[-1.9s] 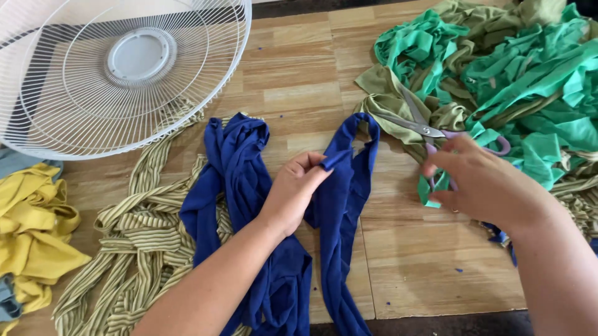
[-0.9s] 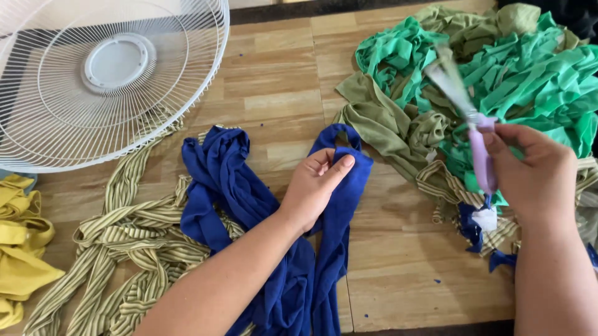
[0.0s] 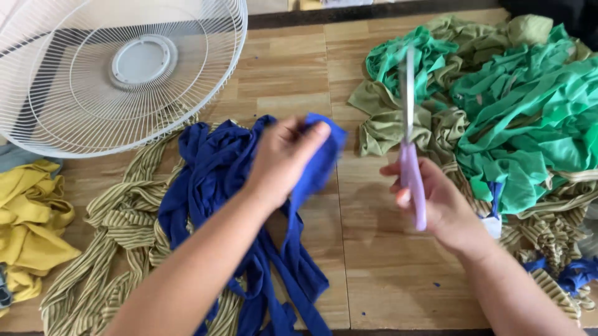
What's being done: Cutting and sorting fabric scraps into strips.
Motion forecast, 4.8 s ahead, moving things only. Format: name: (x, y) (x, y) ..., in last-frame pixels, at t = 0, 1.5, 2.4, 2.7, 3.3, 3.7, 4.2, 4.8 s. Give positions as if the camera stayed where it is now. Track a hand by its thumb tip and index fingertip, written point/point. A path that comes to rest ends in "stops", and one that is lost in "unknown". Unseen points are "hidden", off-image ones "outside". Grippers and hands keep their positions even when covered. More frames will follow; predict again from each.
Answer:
purple-handled scissors: (408, 147) (436, 145) (347, 184) (354, 181) (350, 187) (359, 187) stops
blue fabric strip: (320, 154) (377, 199) (312, 146) (312, 148) (305, 155) (307, 159) (308, 155) (311, 155)
left hand: (324, 132)/(326, 132) (379, 201)/(374, 205) (304, 128)/(315, 124) (309, 132)/(315, 121) (311, 136)/(303, 114) (316, 144)/(303, 110) (303, 129)/(303, 128) (308, 134)/(309, 128)
right hand: (396, 202)/(392, 165) (394, 194)/(398, 176) (361, 222)/(356, 228) (363, 220)/(363, 224) (361, 231)/(362, 226) (368, 233)/(372, 223) (379, 223)/(377, 216) (372, 228)/(376, 221)

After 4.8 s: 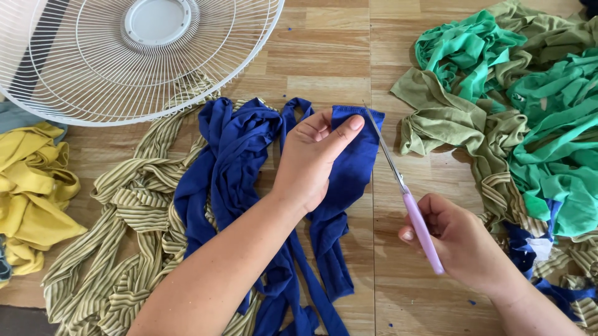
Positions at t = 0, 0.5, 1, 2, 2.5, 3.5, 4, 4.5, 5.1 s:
purple-handled scissors: (405, 189) (404, 193) (408, 194) (413, 197) (415, 196) (418, 209) (421, 210) (422, 215) (422, 208)
blue fabric strip: (355, 151) (344, 142) (356, 152) (347, 155) (345, 153) (349, 174) (348, 176) (347, 190) (355, 196)
left hand: (356, 127)/(356, 119) (341, 107)/(352, 106) (360, 122)/(366, 120) (351, 132)/(357, 130) (351, 131)/(356, 132) (359, 166)/(361, 159) (355, 181)/(358, 175) (361, 198)/(364, 186) (365, 202)/(375, 190)
right hand: (403, 235)/(408, 226) (411, 239)/(411, 235) (408, 241)/(415, 240) (416, 241)/(429, 246) (417, 239)/(432, 243) (424, 251)/(433, 246) (426, 252)/(444, 247) (432, 252)/(438, 251) (440, 241)/(437, 243)

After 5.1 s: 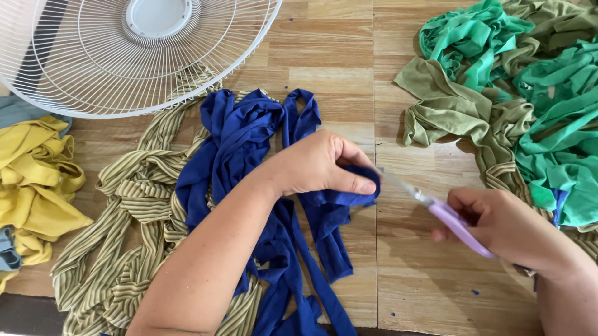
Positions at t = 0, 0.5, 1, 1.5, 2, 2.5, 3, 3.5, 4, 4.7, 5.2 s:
purple-handled scissors: (425, 200) (501, 143) (511, 145) (490, 148) (506, 150) (513, 151) (482, 161) (501, 162) (522, 156) (420, 170) (418, 169)
blue fabric strip: (357, 187) (403, 193) (406, 185) (403, 186) (397, 185) (404, 187) (395, 199) (401, 200) (400, 195) (378, 176) (381, 176)
left hand: (367, 192)/(377, 180) (413, 193)/(415, 168) (416, 196)/(419, 177) (406, 191)/(412, 177) (410, 191)/(414, 178) (418, 195)/(422, 186) (423, 195)/(422, 188) (425, 197)/(427, 187) (420, 199)/(428, 184) (387, 145)/(392, 137) (389, 150)/(389, 151)
right hand: (443, 233)/(440, 234) (436, 196)/(441, 173) (441, 190)/(454, 174) (429, 199)/(438, 182) (439, 200)/(445, 181) (437, 197)/(448, 172) (421, 202)/(433, 187) (429, 199)/(439, 186) (439, 198)/(451, 179) (423, 196)/(446, 193) (421, 191)/(443, 193)

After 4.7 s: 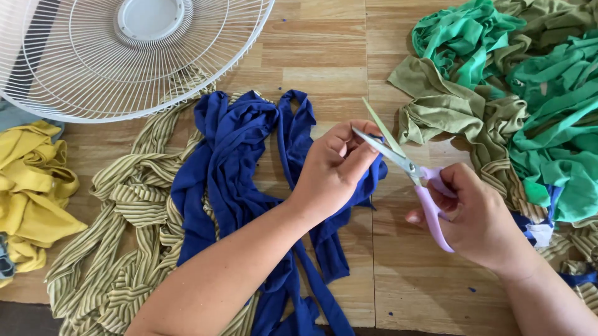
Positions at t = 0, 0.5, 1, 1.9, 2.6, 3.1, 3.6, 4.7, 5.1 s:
purple-handled scissors: (413, 170) (411, 169) (407, 170) (454, 157) (477, 153) (482, 149) (490, 145) (471, 159) (500, 158)
blue fabric strip: (371, 177) (373, 178) (371, 176) (390, 206) (402, 187) (406, 190) (402, 190) (400, 202) (406, 195)
blue fabric strip: hidden hidden hidden (372, 219) (401, 217) stops
left hand: (379, 146)/(383, 138) (380, 151)/(381, 153) (378, 148)/(381, 149) (399, 183)/(404, 146) (403, 195)/(403, 188) (402, 191)/(404, 180) (411, 201)/(409, 180) (413, 194)/(417, 187) (410, 194)/(417, 181)
right hand: (416, 196)/(439, 193) (415, 191)/(437, 193) (411, 193)/(432, 205) (406, 213)/(418, 175) (421, 199)/(431, 182) (424, 198)/(435, 179) (428, 192)/(435, 179) (415, 200)/(428, 186) (429, 193)/(445, 181)

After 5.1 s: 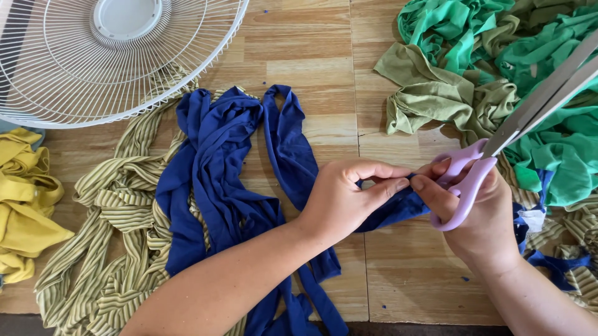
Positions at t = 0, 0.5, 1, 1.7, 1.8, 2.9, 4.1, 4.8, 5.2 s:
purple-handled scissors: (492, 147) (480, 147) (491, 140) (490, 135) (490, 133) (480, 136) (485, 141) (467, 143) (500, 146)
blue fabric strip: (397, 189) (398, 190) (403, 188) (398, 184) (399, 182) (400, 185) (405, 176) (392, 194) (400, 190)
left hand: (401, 188)/(407, 174) (400, 182)/(403, 172) (406, 199)/(409, 161) (396, 196)/(400, 179) (393, 184)/(399, 179) (395, 186)/(401, 171) (402, 192)/(405, 166) (403, 184)/(406, 177) (404, 188)/(405, 180)
right hand: (421, 186)/(437, 172) (414, 191)/(430, 173) (424, 188)/(433, 167) (424, 184)/(434, 165) (429, 184)/(433, 168) (420, 186)/(429, 170) (420, 189)/(432, 166) (408, 188)/(422, 171) (425, 188)/(442, 167)

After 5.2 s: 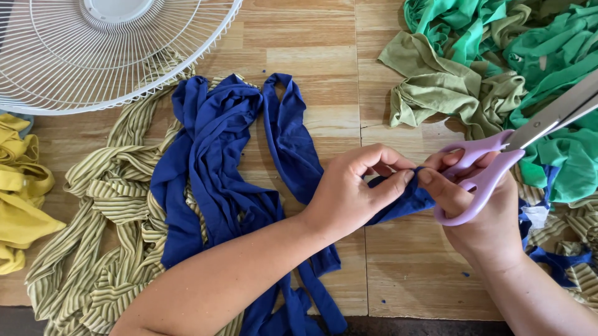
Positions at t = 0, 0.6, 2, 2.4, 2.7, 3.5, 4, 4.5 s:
purple-handled scissors: (514, 140) (406, 160) (465, 108) (470, 116) (477, 114) stops
blue fabric strip: (404, 185) (372, 173) (354, 166) (357, 170) (361, 169) (392, 186) (392, 188) (393, 181)
blue fabric strip: (394, 207) (394, 207) (394, 207) (394, 207) (387, 207) (412, 200) (421, 199) (418, 190)
left hand: (408, 182)/(409, 174) (382, 152)/(382, 140) (366, 130)/(365, 119) (369, 134)/(370, 126) (380, 146)/(384, 136) (404, 195)/(416, 169) (403, 200)/(416, 160) (405, 180)/(398, 145)
right hand: (428, 182)/(447, 161) (403, 193)/(435, 170) (456, 134)/(504, 114) (527, 120)/(538, 134) (433, 192)/(432, 176) (432, 200)/(433, 172) (424, 191)/(434, 165) (429, 181)/(431, 153)

